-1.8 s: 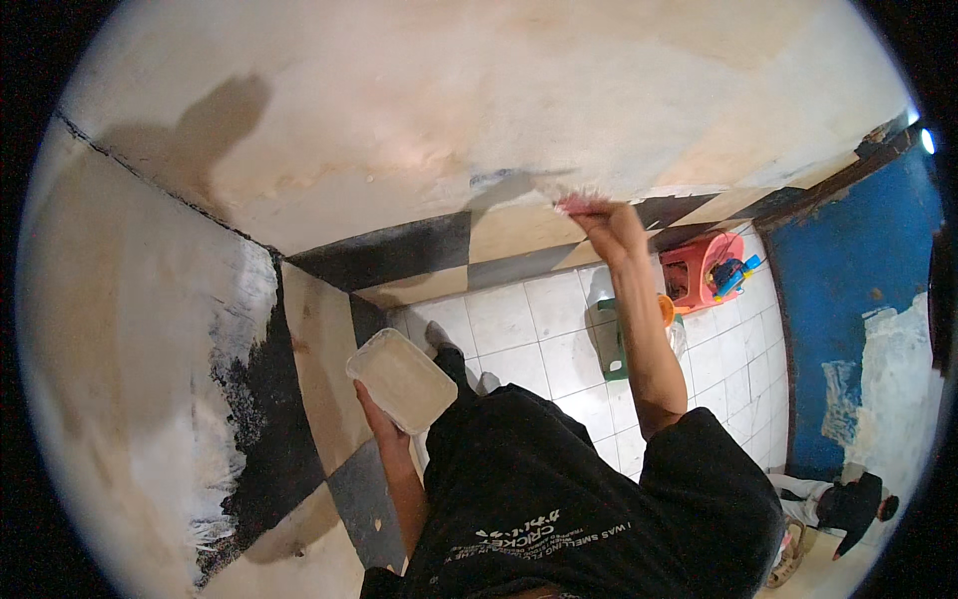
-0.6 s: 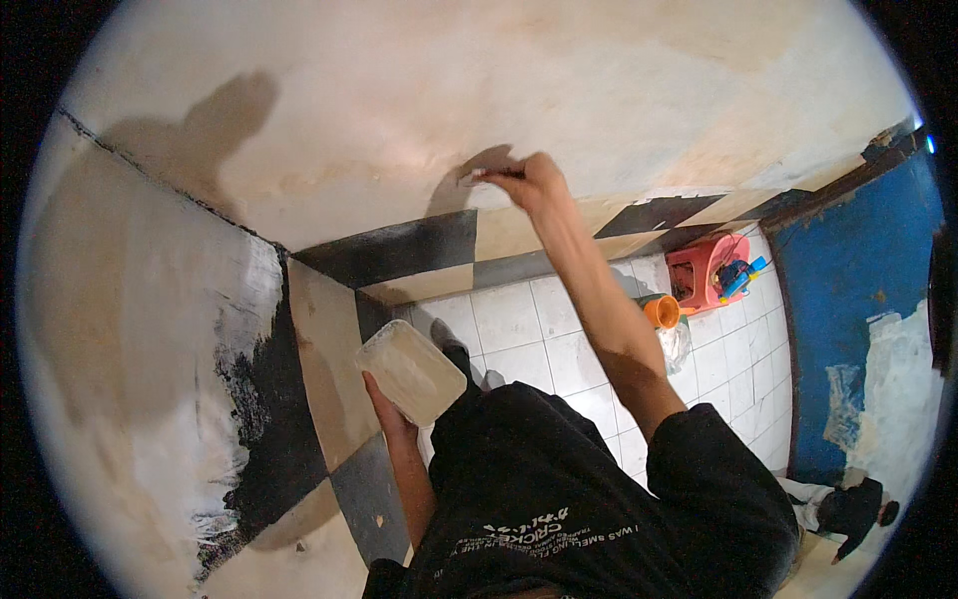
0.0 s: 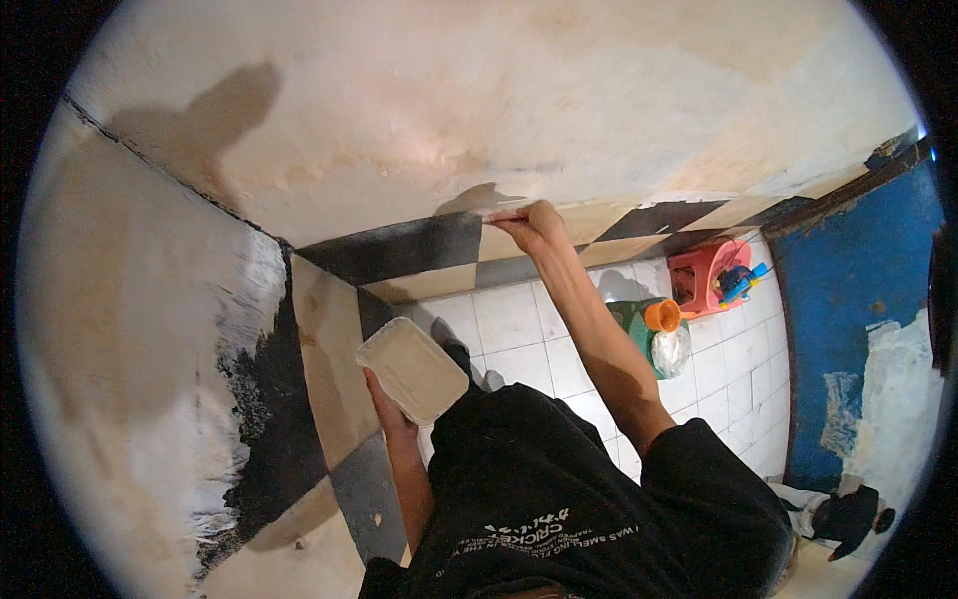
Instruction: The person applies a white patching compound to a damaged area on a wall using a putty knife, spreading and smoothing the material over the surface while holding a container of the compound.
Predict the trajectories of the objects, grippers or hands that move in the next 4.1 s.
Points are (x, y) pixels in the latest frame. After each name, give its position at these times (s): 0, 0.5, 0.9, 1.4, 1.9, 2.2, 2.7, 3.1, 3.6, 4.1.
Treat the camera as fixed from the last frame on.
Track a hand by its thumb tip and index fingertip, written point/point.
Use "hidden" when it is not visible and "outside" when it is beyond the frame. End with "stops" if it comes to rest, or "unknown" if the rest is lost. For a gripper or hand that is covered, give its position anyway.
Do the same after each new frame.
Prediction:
red putty scraper: (506, 213) (555, 201) (545, 173) (515, 231) (540, 151) (541, 227) (596, 152) (520, 222) (561, 158) (544, 197)
right hand: (517, 203)/(500, 204) (576, 205)/(557, 201) (569, 166)/(551, 163) (533, 217)/(515, 213) (565, 161)/(544, 153) (559, 215)/(546, 212) (619, 177)/(595, 169) (530, 220)/(518, 218) (588, 182)/(569, 175) (567, 194)/(553, 193)

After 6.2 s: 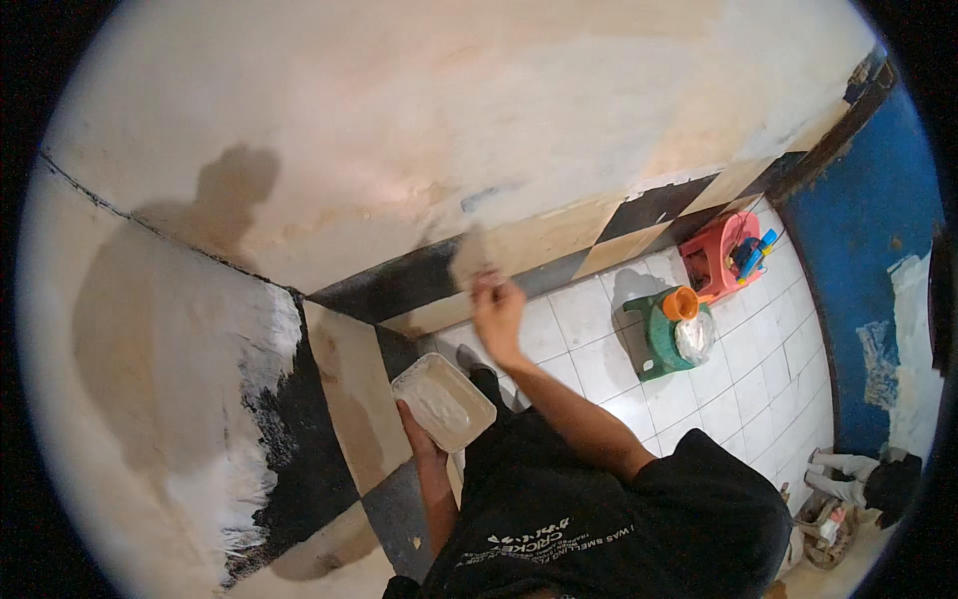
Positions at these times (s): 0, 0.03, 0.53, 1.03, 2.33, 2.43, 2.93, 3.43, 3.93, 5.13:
red putty scraper: (473, 262) (495, 258) (393, 233) (526, 189) (483, 224) (467, 202) (515, 220) (529, 151) (513, 176) (531, 248)
right hand: (481, 279)/(479, 274) (497, 276)/(492, 279) (387, 266)/(400, 232) (506, 216)/(531, 191) (496, 217)/(486, 212) (491, 189)/(481, 185) (530, 216)/(517, 212) (554, 156)/(535, 146) (514, 167)/(515, 167) (543, 238)/(529, 239)

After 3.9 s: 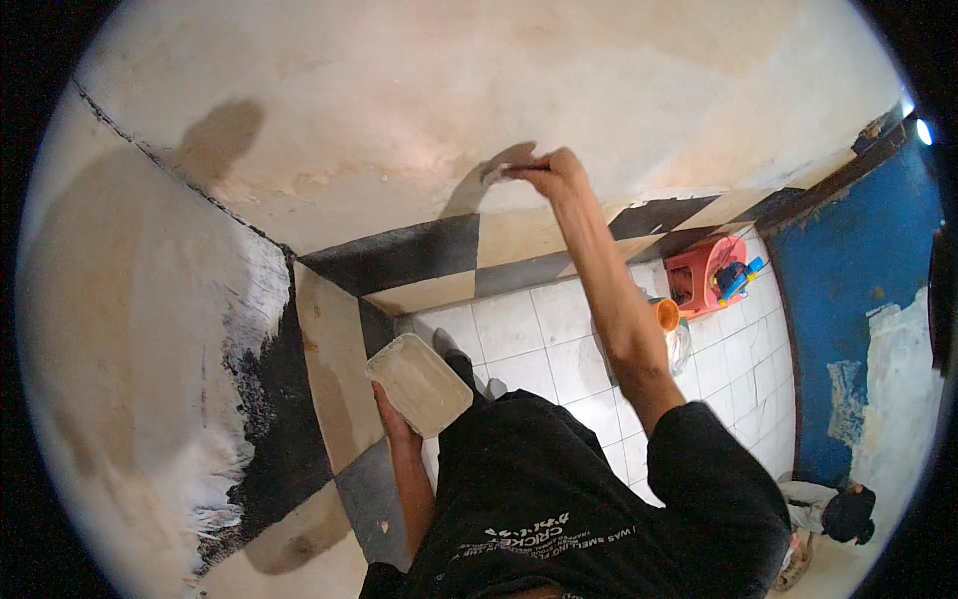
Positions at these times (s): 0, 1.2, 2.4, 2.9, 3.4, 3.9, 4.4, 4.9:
red putty scraper: (512, 171) (523, 243) (423, 223) (435, 205) (429, 172) (478, 209) (544, 197) (501, 178)
plastic tub of white compound: (419, 385) (411, 395) (407, 396) (408, 405) (399, 397) (408, 393) (411, 397) (400, 398)
left hand: (372, 384)/(394, 365) (366, 398)/(385, 377) (361, 401)/(379, 378) (364, 409)/(384, 385) (353, 402)/(371, 382) (362, 396)/(379, 375) (365, 401)/(385, 381) (356, 405)/(374, 384)
right hand: (514, 162)/(515, 162) (538, 233)/(522, 233) (437, 215)/(422, 208) (467, 215)/(446, 214) (454, 175)/(452, 179) (491, 196)/(478, 197) (559, 201)/(543, 195) (524, 167)/(510, 170)

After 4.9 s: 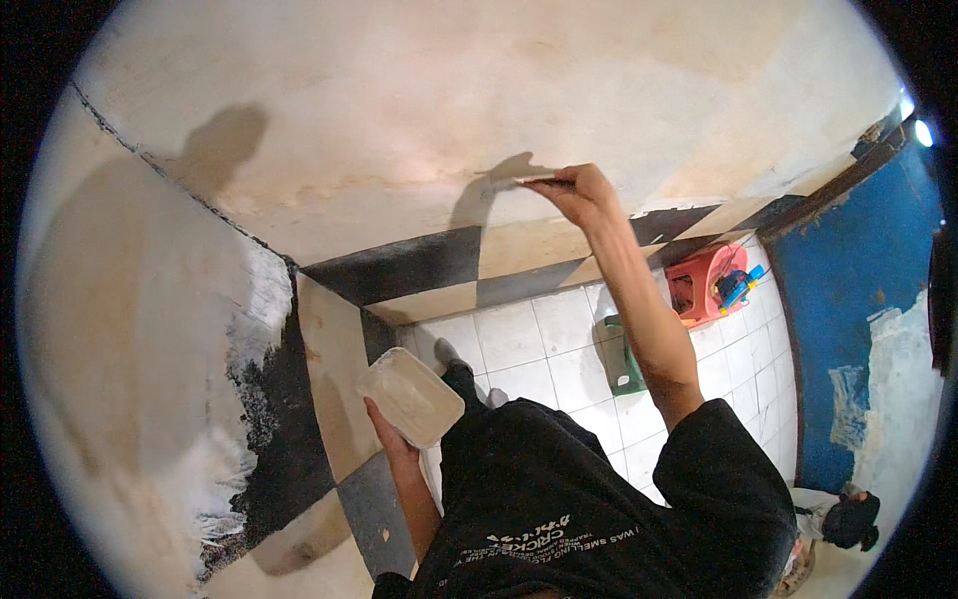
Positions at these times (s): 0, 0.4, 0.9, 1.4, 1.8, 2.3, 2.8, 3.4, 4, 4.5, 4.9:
red putty scraper: (528, 181) (607, 195) (512, 183) (548, 216) (432, 224) (501, 186) (540, 225) (579, 168) (551, 164) (508, 170) (564, 222)
plastic tub of white compound: (410, 397) (425, 388) (423, 397) (426, 401) (430, 396) (428, 389) (428, 392) (435, 388) (442, 384) (441, 383) (429, 396)
left hand: (365, 401)/(384, 380) (377, 388)/(397, 371) (375, 395)/(399, 375) (380, 401)/(398, 382) (384, 389)/(407, 369) (381, 389)/(399, 371) (381, 392)/(402, 370) (382, 393)/(412, 363) (394, 381)/(420, 359) (393, 383)/(413, 358) (381, 397)/(402, 376)
right hand: (552, 172)/(537, 174) (627, 217)/(622, 210) (472, 187)/(506, 174) (533, 217)/(534, 212) (432, 248)/(429, 230) (522, 179)/(512, 177) (558, 215)/(547, 205) (600, 184)/(580, 170) (540, 168)/(538, 177) (506, 149)/(506, 156) (583, 215)/(566, 212)

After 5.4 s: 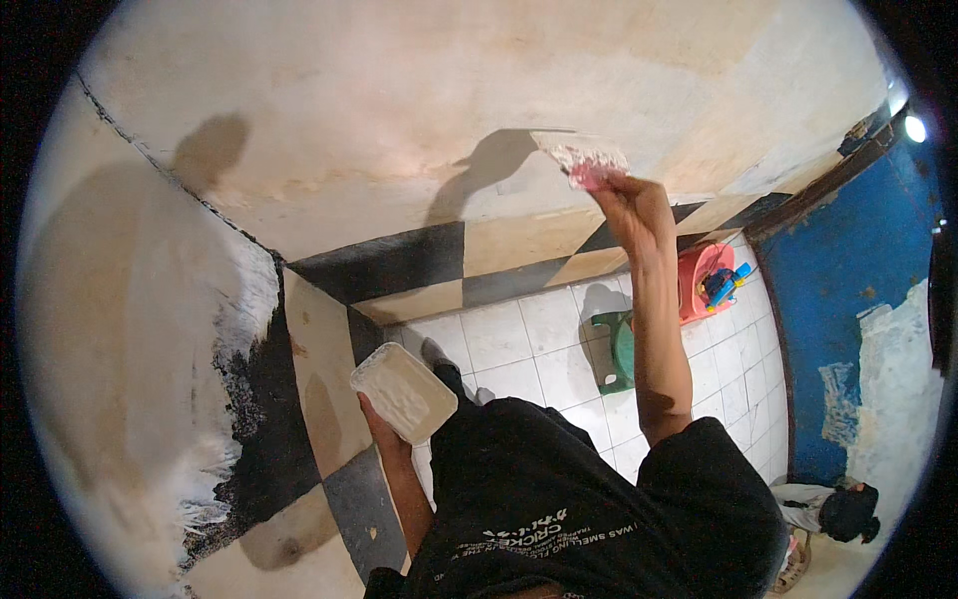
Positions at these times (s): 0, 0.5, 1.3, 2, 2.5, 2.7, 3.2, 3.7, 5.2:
red putty scraper: (584, 157) (518, 179) (494, 177) (513, 178) (529, 309) (506, 334) (489, 339) (511, 316) (500, 179)
plastic tub of white compound: (404, 392) (402, 393) (400, 394) (398, 388) (476, 340) (484, 336) (486, 342) (486, 331) (432, 383)
right hand: (608, 166)/(588, 162) (539, 173)/(528, 170) (521, 171)/(505, 171) (535, 178)/(517, 172) (547, 313)/(547, 310) (516, 326)/(526, 328) (499, 326)/(500, 321) (531, 306)/(524, 305) (470, 200)/(503, 180)

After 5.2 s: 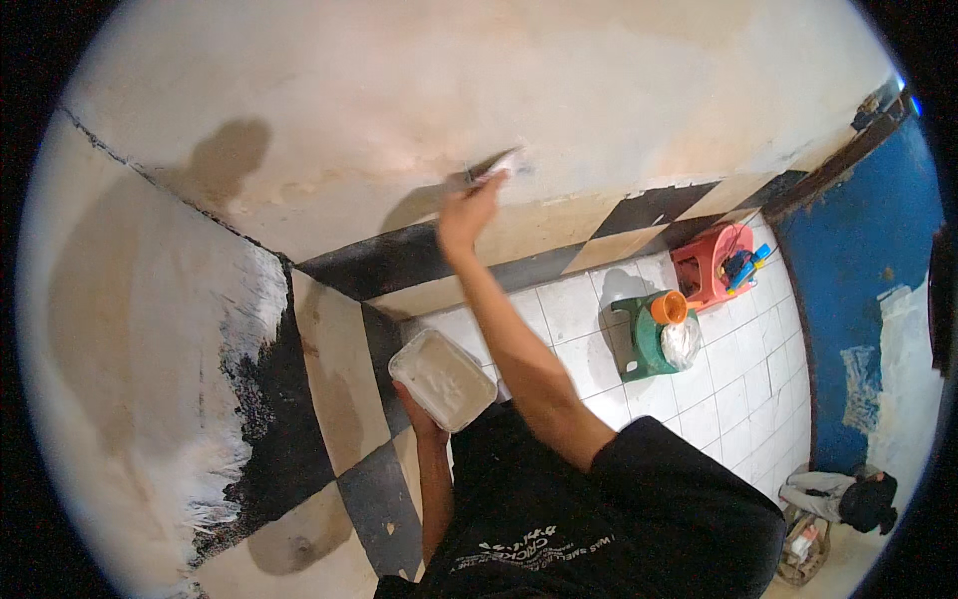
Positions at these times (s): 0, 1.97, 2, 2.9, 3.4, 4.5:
red putty scraper: (497, 169) (512, 247) (515, 243) (507, 210) (524, 155) (489, 173)
plastic tub of white compound: (442, 380) (445, 383) (444, 385) (435, 380) (430, 384) (422, 384)
left hand: (394, 383)/(417, 357) (397, 388)/(421, 366) (397, 388)/(421, 367) (388, 387)/(411, 362) (383, 389)/(410, 364) (372, 394)/(393, 368)
right hand: (468, 193)/(500, 171) (513, 259)/(503, 258) (521, 253)/(511, 252) (521, 194)/(511, 183) (549, 159)/(531, 153) (506, 147)/(493, 149)

